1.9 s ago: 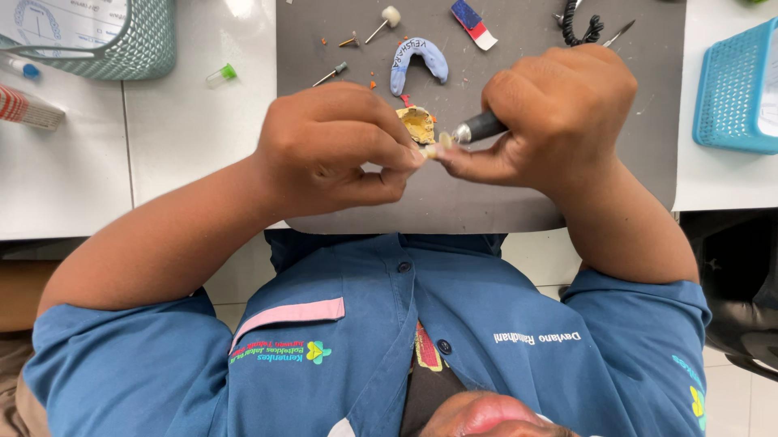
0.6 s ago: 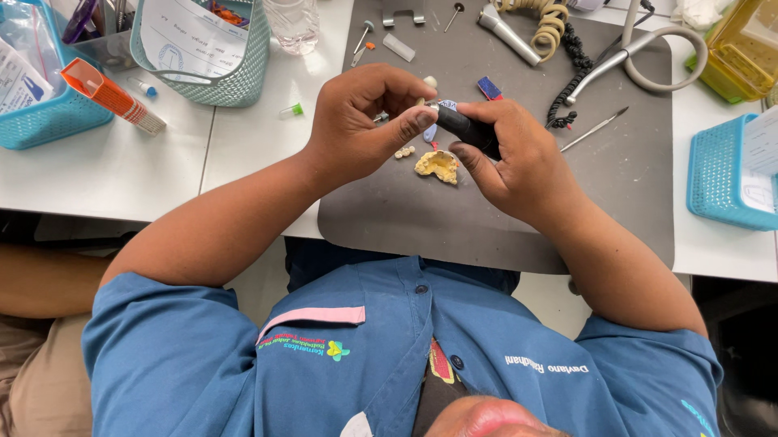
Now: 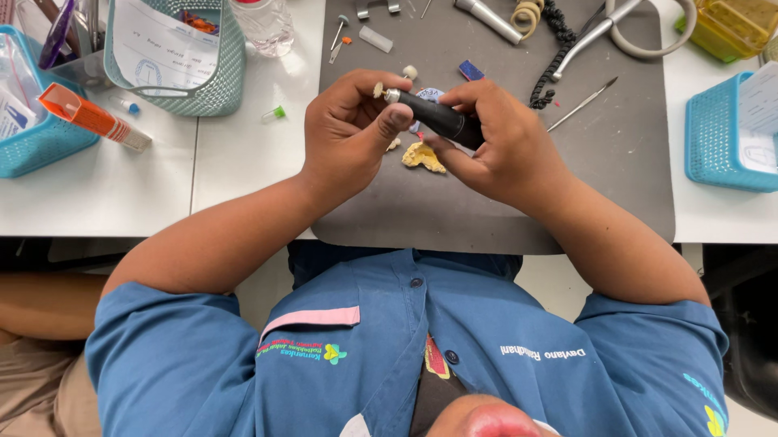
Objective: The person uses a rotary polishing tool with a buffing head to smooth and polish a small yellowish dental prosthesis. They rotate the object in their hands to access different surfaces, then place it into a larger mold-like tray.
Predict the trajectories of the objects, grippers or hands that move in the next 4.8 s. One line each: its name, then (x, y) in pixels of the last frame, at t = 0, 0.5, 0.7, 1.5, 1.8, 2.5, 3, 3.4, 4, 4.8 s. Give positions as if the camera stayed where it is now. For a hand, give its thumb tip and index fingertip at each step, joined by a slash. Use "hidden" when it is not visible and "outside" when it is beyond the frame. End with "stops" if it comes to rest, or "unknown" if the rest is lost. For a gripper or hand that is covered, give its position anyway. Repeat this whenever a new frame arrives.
black rotary handpiece: (440, 118) (395, 199) (432, 143) (490, 58) (500, 49) (468, 84) (464, 86) (461, 86) (463, 85) (489, 59)
white fluffy buffing head: (410, 73) (410, 73) (410, 73) (410, 73) (418, 75) (420, 14) (416, 14) (416, 13) (421, 26) outside
small polishing disc bur: (379, 90) (343, 204) (365, 129) hidden hidden hidden hidden hidden hidden hidden
left hand: (401, 115)/(404, 90) (440, 211)/(487, 172) (409, 168)/(445, 92) (385, 91)/(361, 74) (395, 81)/(383, 82) (406, 39)/(412, 33) (403, 43)/(410, 36) (401, 43)/(406, 36) (413, 54)/(417, 45) (426, 83)/(409, 3)
right hand: (432, 145)/(456, 107) (419, 213)/(398, 192) (429, 168)/(440, 150) (475, 85)/(506, 90) (487, 74)/(518, 74) (444, 103)/(481, 107) (441, 105)/(477, 111) (442, 106)/(476, 108) (441, 105)/(477, 112) (464, 88)/(499, 66)

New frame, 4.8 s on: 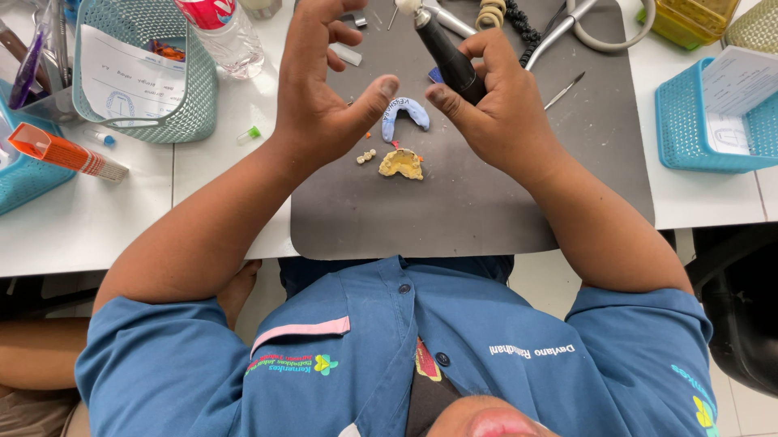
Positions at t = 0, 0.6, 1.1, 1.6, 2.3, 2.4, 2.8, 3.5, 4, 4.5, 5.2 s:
black rotary handpiece: (451, 61) (481, 47) (495, 73) (502, 86) (448, 91) (448, 94) (477, 73) (482, 134) stops
small yellowish dental bridge: (366, 157) (366, 157) (366, 157) (388, 143) (420, 122) (422, 125) (422, 116) hidden hidden hidden hidden
white fluffy buffing head: (408, 5) hidden hidden hidden (425, 40) (423, 41) (432, 80) (446, 142) (446, 139) (445, 139) (441, 144)
left hand: (390, 89)/(363, 14) (360, 55)/(342, 49) (363, 114)/(355, 105) (359, 156)/(357, 152) (406, 131)/(403, 124) (407, 134)/(402, 126) (412, 129)/(406, 116) (420, 166)/(421, 154) (416, 159)/(419, 150) stops
right hand: (430, 91)/(463, 66) (471, 60)/(492, 59) (512, 32)/(491, 74) (505, 36)/(499, 67) (423, 126)/(425, 114) (422, 127)/(427, 122) (467, 94)/(457, 86) (429, 162)/(489, 142) (431, 158)/(496, 141) (424, 159)/(502, 141) (427, 156)/(503, 138)

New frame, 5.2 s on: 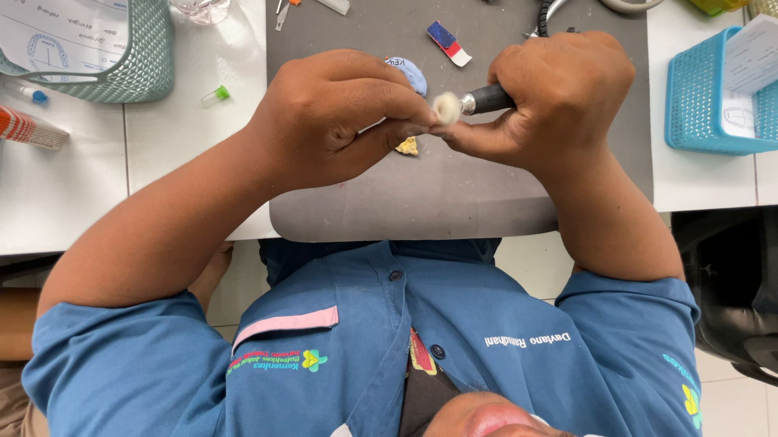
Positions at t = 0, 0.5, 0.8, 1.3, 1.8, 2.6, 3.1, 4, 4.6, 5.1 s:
black rotary handpiece: (492, 98) (528, 85) (510, 137) (509, 136) (493, 116) stops
small yellowish dental bridge: hidden (438, 120) (436, 127) (437, 129) (424, 141) stops
white fluffy buffing head: (446, 108) (494, 91) (508, 178) (509, 177) (451, 131) (451, 137) (451, 143) (455, 134) stops
left hand: (418, 131)/(420, 122) (410, 130)/(421, 130) (413, 139)/(427, 137) (438, 149)/(434, 121) (429, 145)/(418, 132) (425, 151)/(417, 136) stops
right hand: (429, 122)/(520, 106) (443, 123)/(519, 88) (439, 146)/(451, 113) (441, 143)/(464, 111) (429, 144)/(502, 112) (429, 148)/(504, 116) (429, 150)/(501, 116) stops

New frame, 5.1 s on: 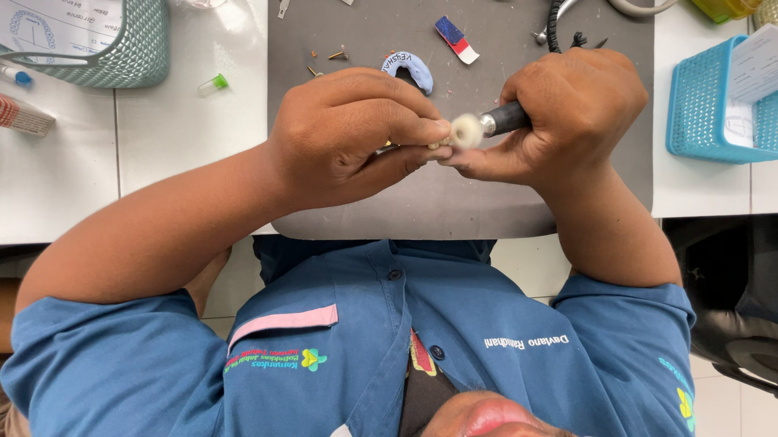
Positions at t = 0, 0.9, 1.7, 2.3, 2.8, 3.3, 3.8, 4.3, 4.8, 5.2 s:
black rotary handpiece: (508, 118) (511, 117) (511, 117) (507, 124) (503, 125) (502, 117) (491, 116) (507, 104) (505, 98) (504, 98)
small yellowish dental bridge: (439, 143) (441, 142) (438, 143) (438, 144) (435, 144) (431, 137) (422, 132) (438, 128) (442, 123) (438, 117)
white fluffy buffing head: (466, 132) (469, 132) (467, 131) (462, 138) (457, 138) (455, 127) (447, 124) (458, 110) (460, 103) (456, 103)
left hand: (440, 149)/(436, 132) (440, 148)/(441, 130) (436, 154)/(428, 136) (439, 152)/(428, 138) (437, 152)/(430, 137) (434, 149)/(427, 131) (429, 143)/(419, 125) (441, 143)/(431, 123) (445, 139)/(438, 120) (442, 132)/(431, 113)
right hand: (433, 150)/(518, 112) (434, 149)/(520, 111) (435, 154)/(519, 110) (435, 148)/(519, 112) (434, 147)/(520, 114) (428, 144)/(519, 115) (417, 132)/(499, 113) (434, 133)/(519, 107) (431, 124)/(511, 95) (429, 122)/(510, 104)

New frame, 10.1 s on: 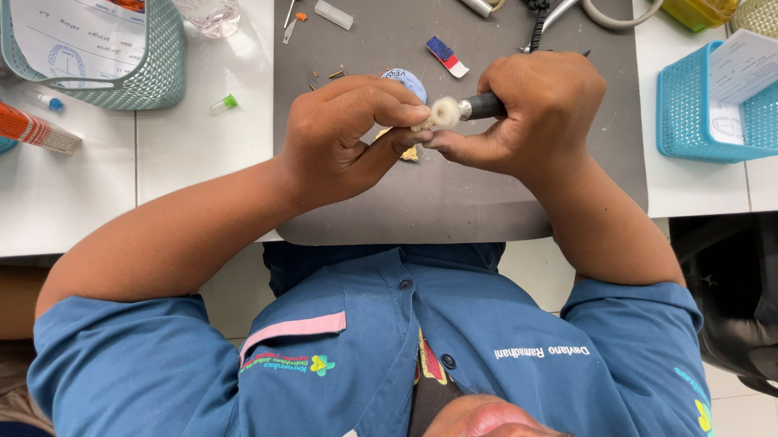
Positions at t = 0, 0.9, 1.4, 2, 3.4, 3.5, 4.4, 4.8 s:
black rotary handpiece: (486, 106) (480, 115) (481, 115) (485, 109) (495, 105) (496, 107) (486, 115) (483, 121)
white fluffy buffing head: (446, 113) (441, 124) (441, 124) (444, 118) (456, 110) (457, 114) (446, 122) (443, 130)
left hand: (421, 134)/(416, 118) (425, 141)/(410, 123) (427, 144)/(411, 126) (425, 142)/(409, 128) (429, 150)/(415, 131) (430, 154)/(414, 133) stops

